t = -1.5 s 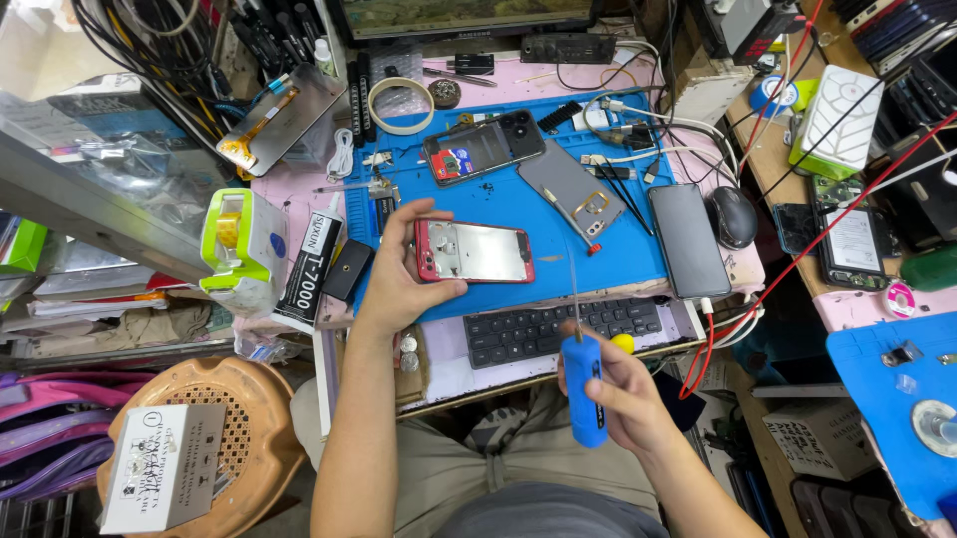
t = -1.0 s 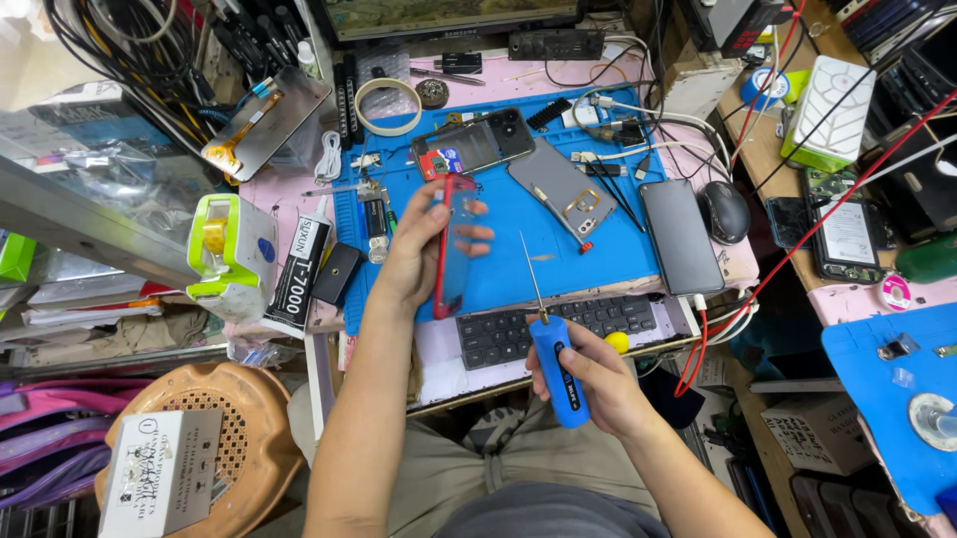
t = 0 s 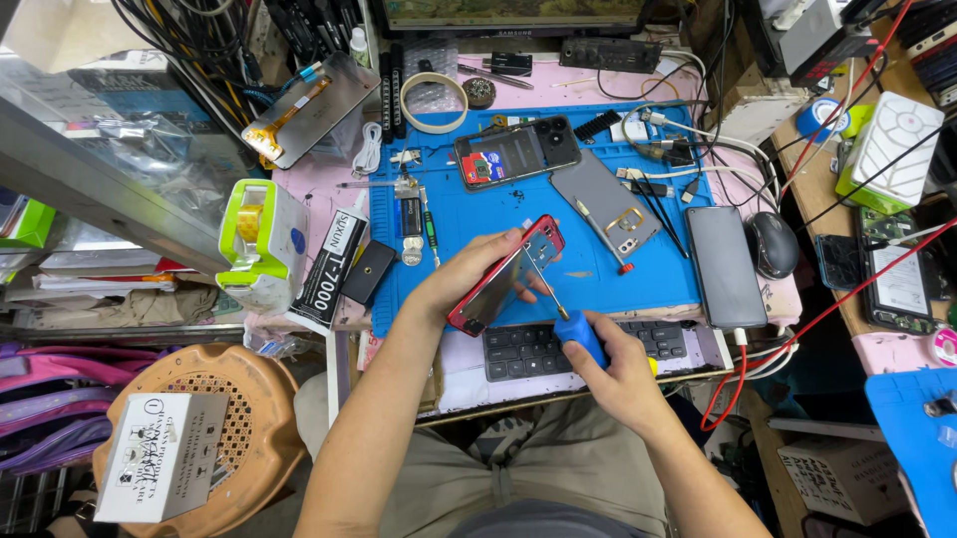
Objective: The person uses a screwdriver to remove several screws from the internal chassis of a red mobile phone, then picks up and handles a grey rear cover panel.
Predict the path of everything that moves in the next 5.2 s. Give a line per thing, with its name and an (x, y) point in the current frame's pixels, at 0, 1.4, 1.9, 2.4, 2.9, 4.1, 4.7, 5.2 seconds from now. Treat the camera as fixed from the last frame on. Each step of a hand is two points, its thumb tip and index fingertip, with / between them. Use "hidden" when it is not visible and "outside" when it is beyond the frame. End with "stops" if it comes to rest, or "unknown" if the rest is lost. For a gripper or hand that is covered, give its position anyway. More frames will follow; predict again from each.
red phone chassis: (505, 275) (506, 277) (507, 277) (504, 277) (503, 274) (500, 267) (469, 238) (456, 237)
blue-handled screwdriver: (580, 341) (574, 337) (571, 337) (567, 336) (549, 358) (540, 380) (521, 404) (517, 397)
left hand: (514, 230)/(546, 246) (511, 224)/(547, 256) (507, 222)/(545, 251) (504, 222)/(549, 239) (499, 216)/(544, 238) (490, 213)/(532, 207) (425, 202)/(454, 160) (393, 203)/(430, 168)
right hand: (569, 347)/(572, 319) (561, 346)/(564, 321) (558, 342)/(563, 323) (554, 344)/(561, 317) (536, 369)/(543, 334) (528, 391)/(535, 351) (509, 409)/(505, 386) (505, 403)/(504, 380)

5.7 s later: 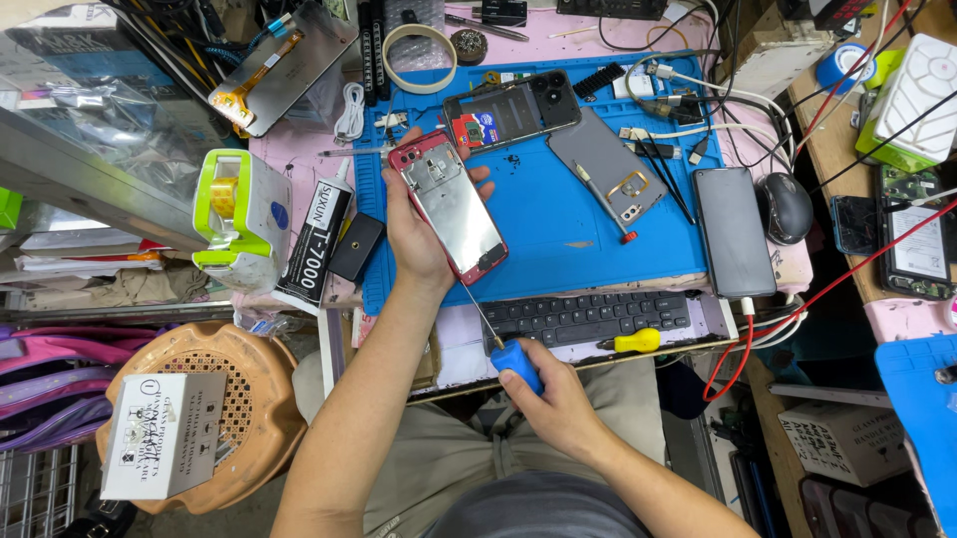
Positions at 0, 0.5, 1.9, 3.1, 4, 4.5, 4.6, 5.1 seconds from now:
red phone chassis: (449, 206) (449, 209) (514, 254) stops
blue-handled screwdriver: (517, 368) (514, 366) (587, 375) (593, 351) (639, 370) (632, 360) (639, 353) (683, 341)
left hand: (381, 171)/(418, 129) (384, 172)/(423, 130) (515, 233)/(487, 182) (513, 242)/(522, 227) (455, 295)/(457, 288) (521, 326)/(518, 321) (518, 330)/(510, 329) (445, 307)/(433, 305)
right hand: (503, 373)/(503, 353) (501, 371)/(499, 353) (581, 353)/(570, 346) (580, 359)/(585, 331) (619, 383)/(629, 329) (617, 375)/(623, 325) (627, 369)/(626, 325) (666, 347)/(669, 312)

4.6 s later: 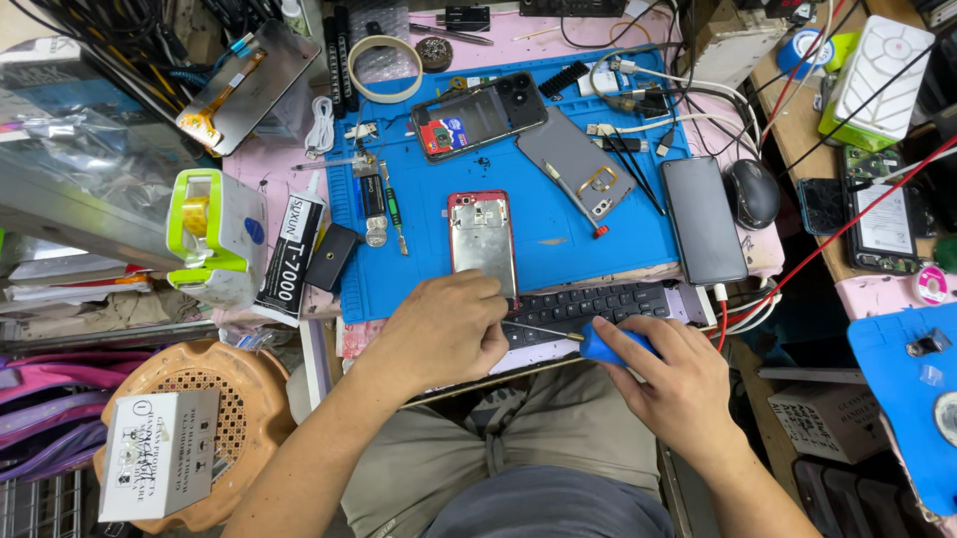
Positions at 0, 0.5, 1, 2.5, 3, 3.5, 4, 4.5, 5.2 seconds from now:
blue-handled screwdriver: (613, 345) (654, 331) (629, 337) (631, 326) (650, 317) (614, 335) (493, 422) (457, 443) (435, 467)
left hand: (493, 330)/(485, 330) (419, 311)/(406, 310) (496, 323)/(500, 313) (492, 333)/(498, 334) (450, 333)/(434, 336) (492, 311)/(501, 287) (516, 335)/(527, 345) (509, 344)/(517, 355) (506, 358)/(507, 371)
right hand: (604, 362)/(598, 319) (640, 339)/(639, 304) (619, 349)/(614, 308) (627, 338)/(615, 309) (646, 327)/(640, 303) (601, 367)/(604, 307) (570, 315)/(560, 291) (535, 316)/(529, 309) (553, 321)/(548, 309)

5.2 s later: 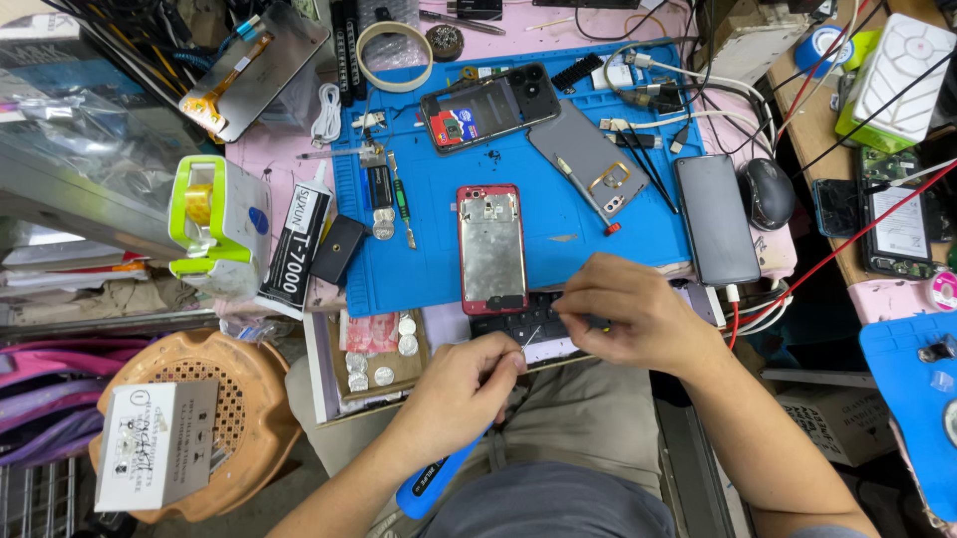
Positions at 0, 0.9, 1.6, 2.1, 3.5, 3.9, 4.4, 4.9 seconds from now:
blue-handled screwdriver: (444, 463) (448, 475) (439, 484) hidden (609, 367) (626, 367) (648, 391) (638, 387)
left hand: (518, 355)/(518, 368) (524, 367)/(523, 380) (519, 374)/(522, 374) (512, 387)/(505, 382) (497, 376)/(495, 363) (453, 397)/(459, 381) (445, 414)/(452, 395) (461, 361)/(461, 329)
right hand: (567, 318)/(564, 306) (550, 337)/(552, 324) (549, 345)/(546, 338) (545, 355)/(541, 343) (600, 379)/(604, 350) (614, 368)/(620, 347) (644, 392)/(645, 375) (614, 377)/(605, 349)

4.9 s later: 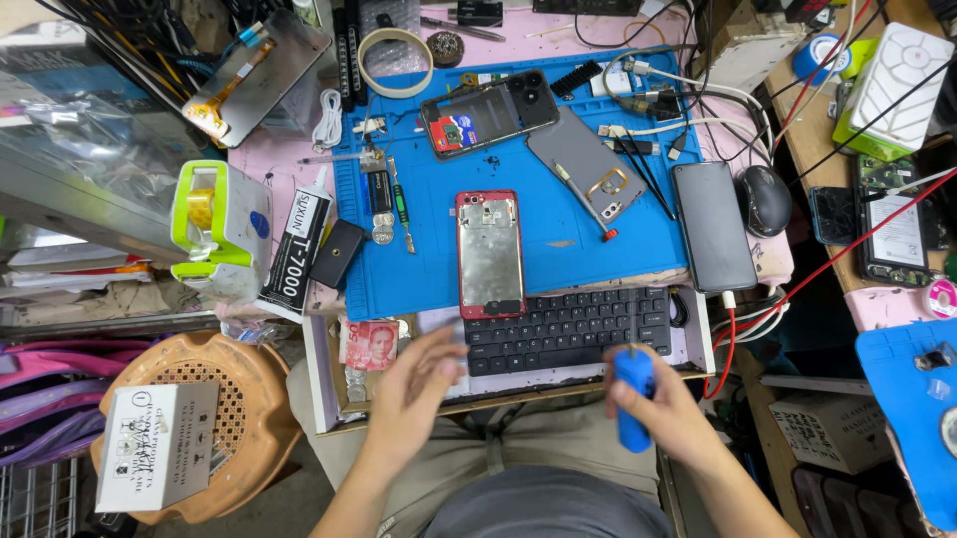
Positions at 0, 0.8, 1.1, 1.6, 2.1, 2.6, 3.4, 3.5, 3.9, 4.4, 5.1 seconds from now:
red phone chassis: (489, 254) (485, 279) (467, 351) (456, 311) (455, 221) (455, 220) (454, 222) (454, 222) (452, 223) (452, 222) (443, 213)
blue-handled screwdriver: (634, 395) (599, 363) (597, 383) (561, 384) (567, 372) (567, 359) (561, 364) (560, 366) (549, 372) (540, 378) (542, 383)
left hand: (457, 368)/(458, 336) (452, 332)/(462, 310) (415, 326)/(428, 304) (434, 325)/(473, 268) (395, 202)/(477, 182) (399, 201)/(478, 186) (399, 203)/(477, 190) (399, 203)/(477, 190) (398, 205)/(476, 191) (395, 204)/(474, 191) (389, 223)/(436, 175)
right hand: (611, 385)/(602, 356) (595, 350)/(575, 316) (609, 375)/(571, 344) (573, 363)/(531, 337) (559, 371)/(555, 340) (556, 367)/(559, 335) (550, 373)/(552, 341) (548, 375)/(549, 342) (538, 381)/(537, 349) (530, 389)/(527, 355) (536, 379)/(529, 345)

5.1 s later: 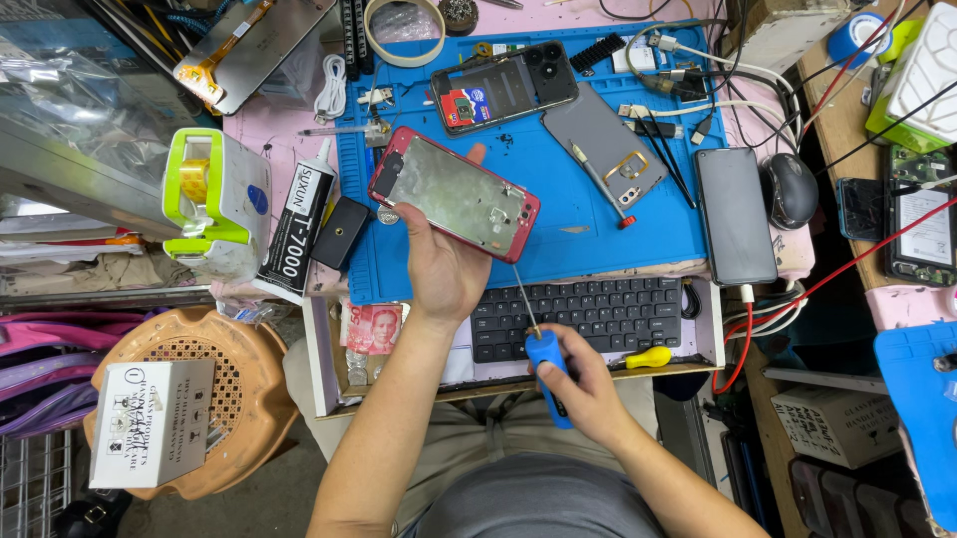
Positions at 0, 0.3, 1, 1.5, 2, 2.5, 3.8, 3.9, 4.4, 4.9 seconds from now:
red phone chassis: (455, 194) (473, 205) (462, 237) (477, 240) (494, 242) (507, 247) (514, 257) (515, 255) (531, 264) (536, 268)
blue-handled screwdriver: (549, 372) (569, 364) (563, 350) (560, 352) (547, 363) (544, 367) (540, 378) (541, 378) (553, 365) (554, 364)
left hand: (396, 203)/(447, 152) (423, 217)/(451, 184) (371, 248)/(413, 197) (383, 252)/(420, 201) (405, 255)/(436, 205) (419, 250)/(457, 204) (429, 262)/(473, 213) (429, 261)/(475, 213) (440, 261)/(497, 216) (444, 259)/(501, 217)
right hand: (542, 368)/(536, 333) (558, 354)/(555, 321) (555, 358)/(554, 323) (551, 361)/(554, 325) (537, 373)/(538, 336) (534, 379)/(535, 337) (529, 393)/(525, 352) (531, 395)/(526, 352) (541, 380)/(536, 334) (541, 380)/(538, 332)

